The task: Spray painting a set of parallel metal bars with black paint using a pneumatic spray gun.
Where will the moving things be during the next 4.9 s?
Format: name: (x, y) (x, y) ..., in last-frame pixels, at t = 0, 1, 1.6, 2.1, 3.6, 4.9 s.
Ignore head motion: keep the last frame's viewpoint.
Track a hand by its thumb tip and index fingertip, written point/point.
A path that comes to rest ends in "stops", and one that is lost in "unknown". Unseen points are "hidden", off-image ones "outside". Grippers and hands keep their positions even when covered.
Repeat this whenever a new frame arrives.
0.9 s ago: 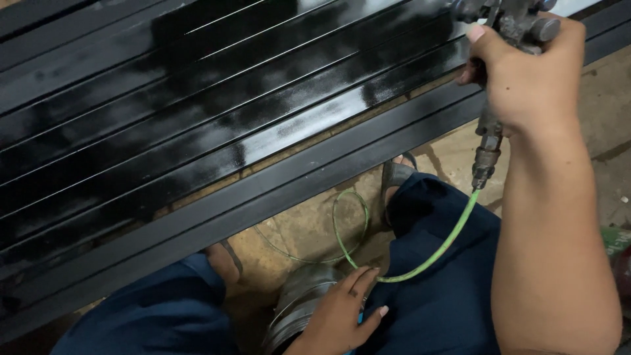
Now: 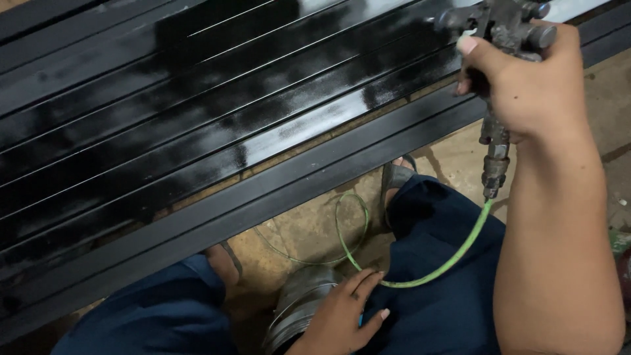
grey metal spray gun: (501, 54) (518, 44) (509, 50) (507, 50) (526, 52) (501, 64)
right hand: (470, 41)/(521, 35) (495, 30)/(545, 19) (480, 35)/(528, 25) (477, 35)/(525, 24) (499, 34)/(549, 31) (467, 54)/(519, 43)

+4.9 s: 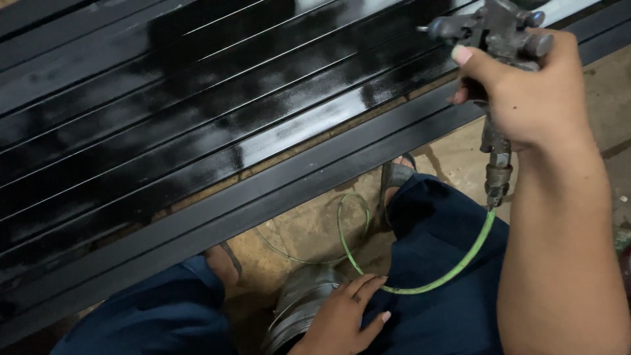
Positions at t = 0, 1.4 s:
grey metal spray gun: (500, 61) (561, 84)
green air hose: (418, 291) (432, 306)
right hand: (465, 51)/(518, 39) (513, 74)/(534, 98)

